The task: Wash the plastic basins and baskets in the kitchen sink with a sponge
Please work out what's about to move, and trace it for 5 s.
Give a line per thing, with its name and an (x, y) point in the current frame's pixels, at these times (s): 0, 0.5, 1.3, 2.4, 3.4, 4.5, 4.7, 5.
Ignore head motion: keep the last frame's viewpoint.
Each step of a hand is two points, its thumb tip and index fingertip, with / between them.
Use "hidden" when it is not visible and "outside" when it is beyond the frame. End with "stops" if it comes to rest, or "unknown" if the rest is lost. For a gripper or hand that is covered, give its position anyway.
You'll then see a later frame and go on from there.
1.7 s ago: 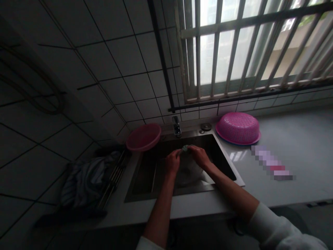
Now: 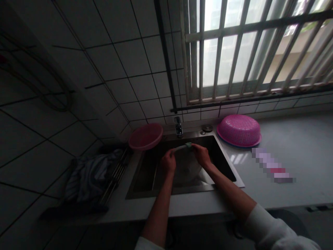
green sponge cloth: (189, 145) (186, 146) (189, 147) (196, 145) (192, 143) (191, 143) (195, 144) (186, 145)

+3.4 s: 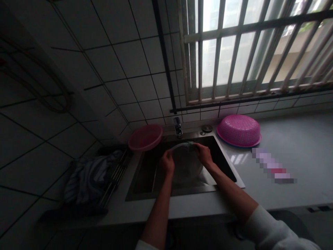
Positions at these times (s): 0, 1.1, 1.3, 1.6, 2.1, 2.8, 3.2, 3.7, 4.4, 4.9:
green sponge cloth: (191, 144) (191, 143) (195, 145) (186, 146) (183, 149) (196, 142) (188, 147) (191, 145) stops
left hand: (172, 151)/(172, 150) (172, 152)/(173, 149) (173, 152)/(174, 149) (174, 152)/(175, 150) (177, 153)/(179, 151) (170, 152)/(169, 149) (178, 153)/(180, 149) (176, 152)/(177, 150) (177, 152)/(179, 149) (175, 152)/(176, 149)
right hand: (195, 149)/(191, 144) (196, 149)/(191, 144) (199, 149)/(194, 144) (194, 150)/(188, 145) (191, 152)/(184, 148) (199, 147)/(194, 141) (194, 153)/(187, 148) (196, 150)/(190, 146) (194, 152)/(187, 147) (195, 150)/(189, 146)

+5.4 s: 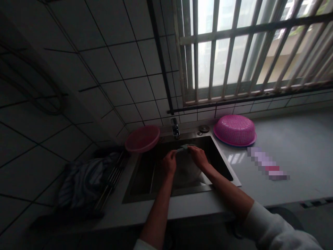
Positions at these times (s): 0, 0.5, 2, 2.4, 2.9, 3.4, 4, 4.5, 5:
green sponge cloth: (185, 147) (183, 148) (194, 146) (184, 147) (183, 149) (189, 145) stops
left hand: (174, 152)/(176, 151) (174, 153)/(176, 151) (168, 152)/(169, 150) (173, 153)/(174, 150) (174, 154)/(176, 151) (172, 154)/(171, 148) (170, 152)/(171, 150) stops

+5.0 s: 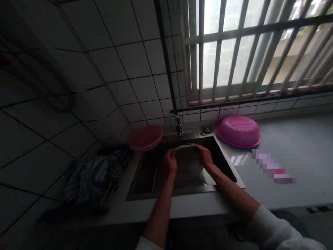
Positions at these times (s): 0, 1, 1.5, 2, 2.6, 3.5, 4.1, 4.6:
green sponge cloth: (193, 145) (190, 148) (190, 146) (185, 148) (184, 149) (183, 151) (183, 150) (185, 149)
right hand: (197, 150)/(191, 146) (194, 153)/(188, 148) (195, 152)/(189, 147) (193, 152)/(187, 147) stops

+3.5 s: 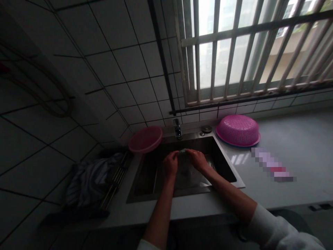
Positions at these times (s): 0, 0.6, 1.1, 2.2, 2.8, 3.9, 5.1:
translucent plastic basin: (186, 169) (186, 168) (185, 167) (182, 156) (172, 160) (185, 162) (185, 164)
green sponge cloth: (183, 151) (182, 151) (185, 149) (195, 144) (176, 156) (183, 150) (184, 151)
left hand: (177, 155)/(180, 151) (176, 154)/(178, 152) (174, 154)/(175, 152) (169, 153)/(167, 151) (170, 153)/(173, 154) (175, 145)/(177, 156) (174, 151)/(176, 155)
right hand: (190, 155)/(184, 151) (191, 154)/(184, 150) (191, 154)/(185, 149) (197, 149)/(195, 143) (181, 166)/(175, 157) (179, 170)/(175, 165) (181, 162)/(175, 158)

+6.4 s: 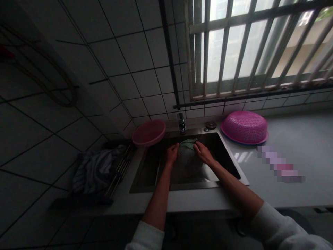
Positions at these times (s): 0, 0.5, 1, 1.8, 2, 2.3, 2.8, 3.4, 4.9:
green sponge cloth: (190, 145) (191, 144) (191, 144) (187, 148) (186, 145) (185, 147) (184, 148) (186, 145) (189, 146)

